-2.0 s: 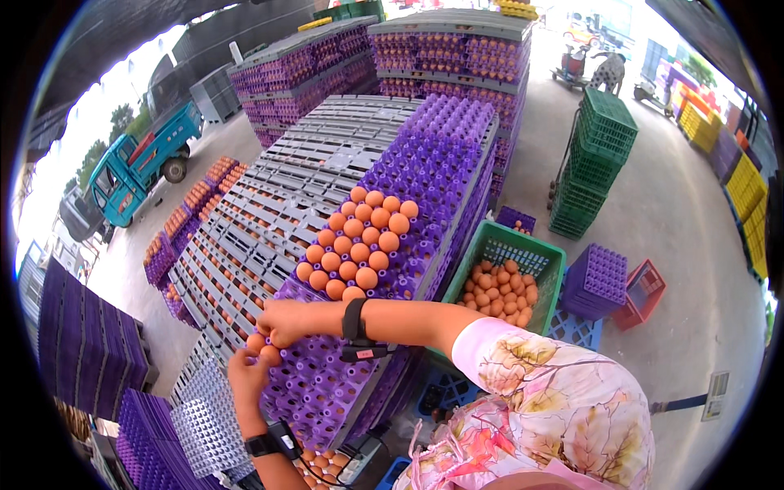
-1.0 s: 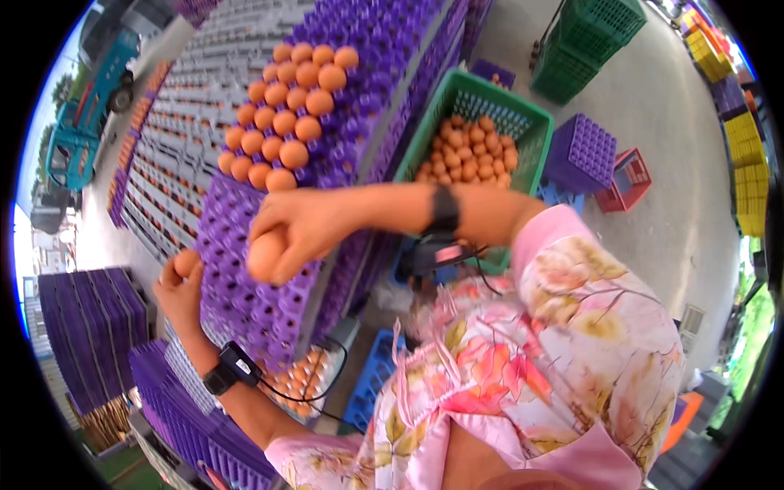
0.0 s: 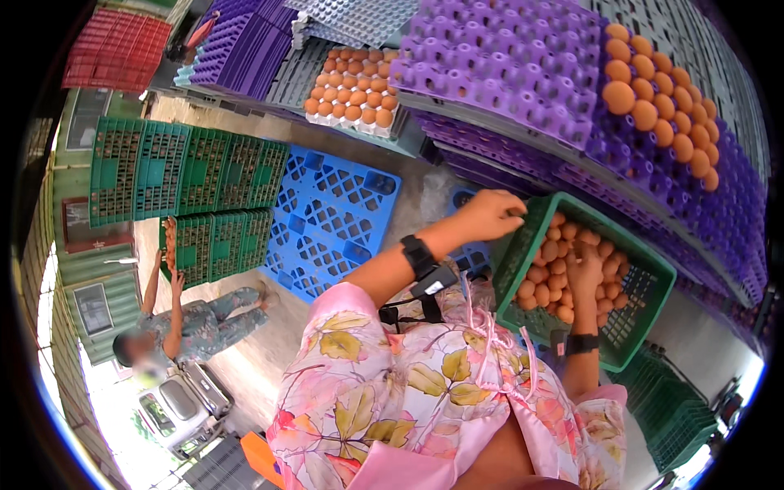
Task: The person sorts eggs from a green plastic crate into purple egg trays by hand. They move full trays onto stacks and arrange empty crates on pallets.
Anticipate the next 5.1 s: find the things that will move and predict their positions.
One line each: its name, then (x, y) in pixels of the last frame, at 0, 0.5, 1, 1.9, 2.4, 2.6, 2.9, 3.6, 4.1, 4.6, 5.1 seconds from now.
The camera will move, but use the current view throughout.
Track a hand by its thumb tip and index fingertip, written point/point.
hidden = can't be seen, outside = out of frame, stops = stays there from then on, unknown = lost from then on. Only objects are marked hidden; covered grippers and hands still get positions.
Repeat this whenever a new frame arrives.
brown egg: hidden hidden (397, 113) (361, 130) (575, 283) (540, 290) (521, 276) hidden hidden hidden hidden
brown egg: hidden hidden hidden hidden hidden hidden hidden (562, 259) (563, 222) (559, 217) hidden
left hand: (519, 221)/(523, 210) (406, 218)/(405, 214) (394, 235)/(394, 232) (389, 236)/(390, 232) (434, 211)/(436, 207) (458, 236)/(460, 231) (452, 246)/(454, 239) (435, 243)/(437, 235) (421, 241)/(424, 235) (425, 244)/(426, 238) (425, 250)/(425, 244)
right hand: (571, 252)/(575, 243) (393, 141)/(391, 118) (395, 116)/(398, 99) (353, 133)/(364, 128) (573, 288)/(581, 279) (540, 290)/(547, 285) (514, 285)/(516, 279) (564, 252)/(562, 243) (565, 225)/(567, 214) (561, 228)/(557, 206) (544, 214)/(547, 206)

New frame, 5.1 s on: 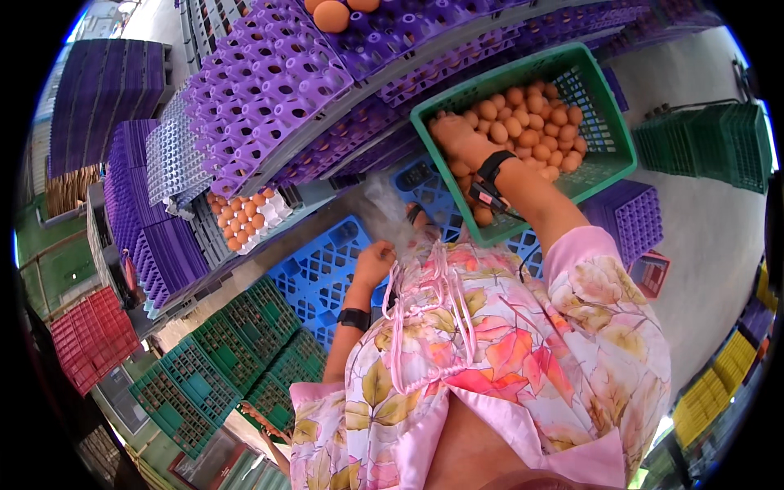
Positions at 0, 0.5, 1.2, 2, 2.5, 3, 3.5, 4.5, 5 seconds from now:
handful of brown eggs: hidden (352, 17) (352, 17) (337, 35) (402, 38) (486, 147) hidden hidden hidden
handful of brown eggs: hidden outside outside outside outside (548, 108) hidden hidden hidden
handful of brown eggs: hidden outside outside outside outside outside outside outside (528, 113)
handful of brown eggs: hidden hidden hidden hidden hidden outside outside outside (565, 86)
left hand: (393, 254)/(391, 249) (396, 220)/(394, 211) (342, 21)/(341, 0) outside (468, 30)/(444, 8) (512, 132)/(502, 115) (317, 15)/outside outside (524, 137)/(522, 107)
right hand: (441, 134)/(437, 126) (452, 137)/(441, 113) outside outside (554, 3)/outside (546, 116)/(542, 91) outside outside (573, 86)/(561, 67)

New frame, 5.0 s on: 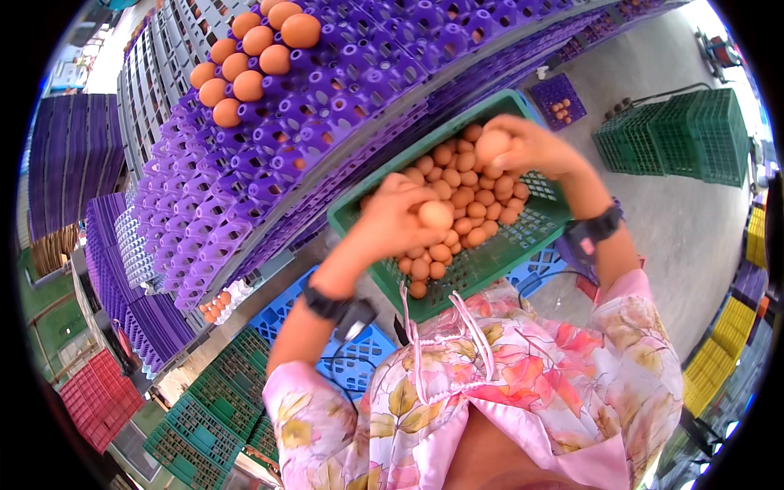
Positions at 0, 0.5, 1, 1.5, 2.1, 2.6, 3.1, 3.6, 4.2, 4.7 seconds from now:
handful of brown eggs: (219, 103) (219, 103) (217, 92) (217, 84) (197, 70) (444, 222) hidden hidden hidden hidden
handful of brown eggs: (294, 23) (294, 23) (292, 18) (286, 10) (439, 135) (502, 207) hidden hidden hidden hidden
handful of brown eggs: hidden (234, 69) (234, 69) (234, 69) (234, 69) (234, 69) (234, 69) (201, 58) (199, 42) (233, 35)
handful of brown eggs: hidden (258, 47) (258, 47) (258, 47) (258, 47) (258, 47) (258, 47) outside (251, 23) (249, 15)
left hand: (435, 232)/(433, 198) (425, 181)/(419, 158) (234, 94)/(232, 76) (218, 78)/(213, 71) (222, 78)/(213, 62) (465, 237)/(460, 229) (266, 106)/(247, 82) (210, 49)/(217, 51) (209, 45)/(196, 37) (233, 43)/(220, 28)
right hand: (494, 162)/(484, 133) (485, 146)/(479, 129) (303, 27)/(282, 15) (291, 12)/(276, 6) outside (488, 224)/(491, 213) (310, 76)/(292, 57) outside (275, 33)/(243, 18) (245, 12)/outside

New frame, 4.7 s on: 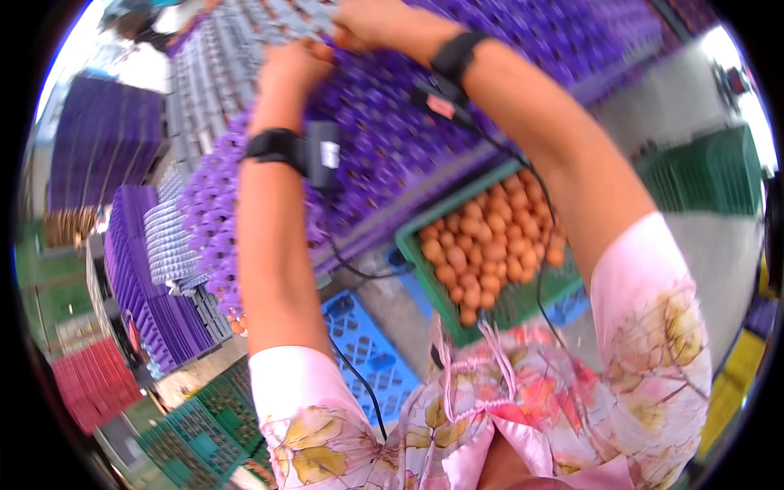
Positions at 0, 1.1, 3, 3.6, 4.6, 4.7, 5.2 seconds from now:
light purple egg tray: (627, 24) (627, 24) outside outside (359, 96) (361, 110) (224, 182)
dark purple egg tray: (539, 43) (539, 43) (539, 43) (539, 43) (374, 109) (372, 113) (240, 185)
dark purple egg tray: (374, 110) (374, 110) (374, 110) (374, 110) (374, 110) (374, 110) (263, 162)
handful of brown eggs: (318, 53) (470, 283) hidden hidden hidden hidden hidden
handful of brown eggs: (347, 37) (557, 246) hidden hidden hidden hidden hidden
left hand: (320, 60)/(305, 42) (482, 285)/(475, 267) (464, 332)/(457, 303) (463, 327)/(455, 299) (467, 323)/(470, 297) (465, 323)/(469, 298) (412, 354)/(407, 344)
right hand: (344, 33)/(340, 21) (552, 259)/(555, 249) (621, 44)/(604, 27) (638, 15)/outside (403, 138)/(360, 123) (400, 147)/(359, 133) (284, 208)/(234, 206)

